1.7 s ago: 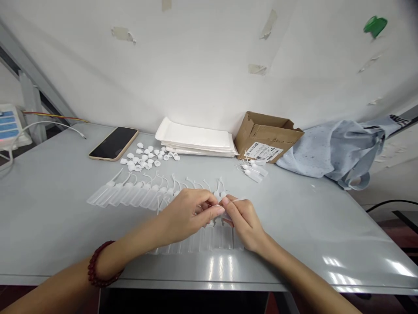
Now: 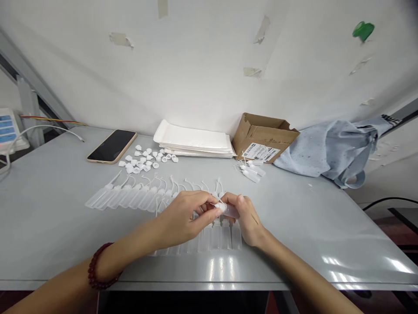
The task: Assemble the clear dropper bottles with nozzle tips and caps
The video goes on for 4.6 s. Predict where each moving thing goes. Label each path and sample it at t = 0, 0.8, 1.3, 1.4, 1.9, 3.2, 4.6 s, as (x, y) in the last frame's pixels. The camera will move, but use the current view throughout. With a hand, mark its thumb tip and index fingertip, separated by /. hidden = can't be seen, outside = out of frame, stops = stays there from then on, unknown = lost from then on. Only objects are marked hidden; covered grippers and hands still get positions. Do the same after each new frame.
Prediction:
clear dropper bottle: (230, 211) (230, 202) (258, 164) (258, 164) (256, 166) hidden hidden
clear dropper bottle: (236, 235) (236, 235) (236, 235) (236, 235) (236, 235) (239, 195) (232, 218)
white nozzle cap: (221, 208) (222, 198) (250, 163) (249, 163) hidden hidden hidden
white nozzle cap: hidden hidden hidden hidden hidden (215, 202) (223, 213)
left hand: (220, 210)/(221, 213) (213, 198)/(216, 199) (160, 157)/(164, 157) (163, 158)/(169, 157) (173, 162)/(178, 166) (219, 205)/(219, 201) (227, 211)/(224, 215)
right hand: (234, 194)/(225, 217) (231, 188)/(235, 202) (260, 165)/(258, 159) (259, 165)/(258, 157) (250, 201)/(251, 205) (236, 200)/(229, 190) (229, 219)/(226, 221)

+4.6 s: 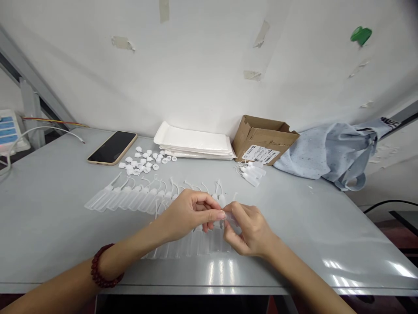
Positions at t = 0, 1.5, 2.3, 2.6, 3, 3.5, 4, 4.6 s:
clear dropper bottle: (232, 221) (236, 218) (234, 215) (237, 216) (235, 221) (234, 225) (233, 226) (227, 205)
white nozzle cap: (223, 215) (224, 212) (222, 213) (227, 210) (224, 215) (225, 217) (224, 221) (213, 201)
left hand: (227, 214)/(224, 218) (226, 209)/(224, 210) (221, 220)/(230, 214) (224, 208)/(220, 209) (226, 218)/(222, 225) (226, 218)/(221, 228) (227, 224)/(216, 239) (213, 203)/(218, 202)
right hand: (229, 222)/(226, 224) (231, 219)/(231, 216) (228, 214)/(232, 212) (232, 215)/(234, 214) (232, 222)/(230, 222) (232, 224)/(231, 228) (230, 229)/(229, 236) (226, 208)/(224, 201)

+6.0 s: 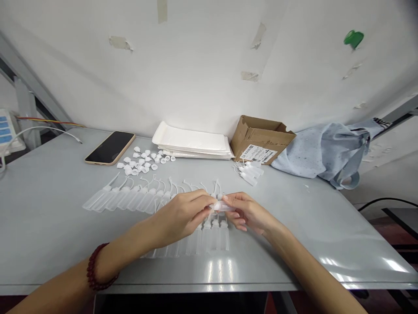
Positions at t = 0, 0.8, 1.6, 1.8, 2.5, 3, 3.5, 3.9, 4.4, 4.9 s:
clear dropper bottle: (226, 207) (254, 168) (252, 169) (252, 169) hidden hidden hidden hidden hidden hidden
clear dropper bottle: (224, 237) (224, 237) (224, 237) (224, 237) (227, 223) (216, 208) (219, 205) (220, 202) (227, 201) (228, 205)
white nozzle cap: (217, 206) (247, 166) hidden hidden hidden hidden hidden hidden hidden hidden
white nozzle cap: hidden hidden hidden hidden (178, 162) (211, 187) (214, 192) (214, 195) (217, 197) (220, 202)
left hand: (210, 207)/(218, 208) (157, 166)/(159, 163) (156, 168)/(158, 168) (157, 168)/(159, 168) (178, 165)/(177, 165) (209, 190)/(211, 189) (213, 198)/(219, 190) (214, 190)/(215, 192) (217, 197)/(219, 197) (221, 203)/(223, 203)
right hand: (223, 195)/(231, 211) (255, 169)/(251, 161) (231, 240)/(224, 220) (227, 254)/(225, 224) (230, 243)/(223, 209) (218, 225)/(216, 193) (221, 212)/(215, 191) (222, 212)/(212, 191) (226, 203)/(219, 202) (228, 206)/(222, 214)

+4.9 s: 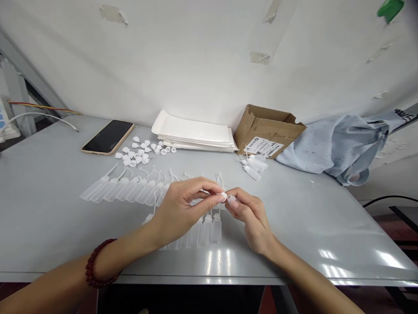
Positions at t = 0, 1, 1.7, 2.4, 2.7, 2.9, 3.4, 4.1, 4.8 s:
clear dropper bottle: (232, 201) (232, 209) (229, 217) (228, 214) (234, 211) (234, 211) (230, 218) (235, 211) (230, 211)
white nozzle cap: (223, 196) (225, 205) (223, 211) (221, 212) (225, 206) (225, 207) (223, 212) (226, 206) (219, 206)
left hand: (224, 198)/(226, 198) (227, 205)/(227, 206) (224, 210)/(225, 211) (220, 211)/(229, 213) (224, 213)/(229, 203) (225, 211)/(226, 207) (227, 214)/(225, 217) (223, 208)/(224, 204) (222, 206)/(217, 216)
right hand: (231, 200)/(224, 209) (230, 210)/(223, 201) (227, 218)/(220, 218) (226, 212)/(230, 221) (228, 213)/(227, 217) (229, 213)/(226, 215) (226, 220)/(221, 218) (229, 213)/(226, 211) (221, 216)/(224, 209)

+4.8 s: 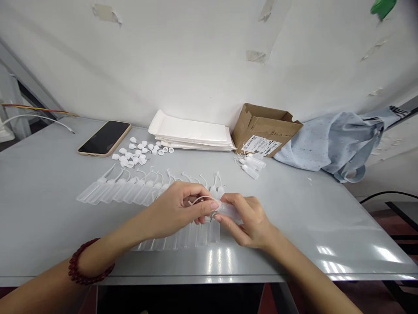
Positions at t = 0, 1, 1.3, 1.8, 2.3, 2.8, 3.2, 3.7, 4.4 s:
clear dropper bottle: (228, 210) (226, 204) (225, 210) (229, 207) (227, 208) (224, 208) (259, 162) (259, 151) hidden
white nozzle cap: (216, 205) (215, 203) (215, 206) (216, 204) (214, 204) (216, 207) (253, 156) hidden hidden
left hand: (219, 205)/(215, 215) (217, 202)/(213, 217) (220, 206)/(215, 220) (219, 207)/(218, 215) (216, 203)/(209, 219) (215, 208)/(210, 222) (188, 166)/(189, 164) (151, 146)/(155, 147) (161, 158)/(166, 162)
right hand: (219, 215)/(221, 208) (221, 208)/(218, 201) (219, 213)/(215, 206) (226, 209)/(221, 201) (219, 212)/(220, 211) (222, 203)/(232, 222) (263, 159)/(253, 160) (269, 150)/(265, 146) (223, 211)/(221, 209)

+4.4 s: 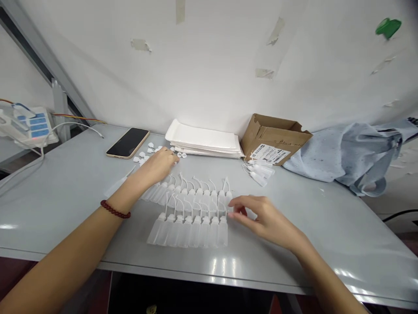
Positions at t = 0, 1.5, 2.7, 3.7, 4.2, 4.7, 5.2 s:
clear dropper bottle: (223, 232) (233, 201) (235, 203) (238, 204) (241, 207) stops
white nozzle cap: hidden (221, 186) (226, 194) (231, 199) (228, 202) (230, 201) (230, 205)
left hand: (175, 162)/(179, 166) (221, 189)/(226, 184) (226, 195)/(233, 196) (231, 199)/(232, 199) (229, 204)/(232, 205) (231, 201)/(234, 202) (226, 206)/(235, 209)
right hand: (231, 214)/(229, 212) (230, 205)/(225, 192) (227, 205)/(225, 198) (236, 199)/(228, 204) (235, 206)/(232, 196) (234, 207)/(235, 202) (234, 204)/(239, 198)

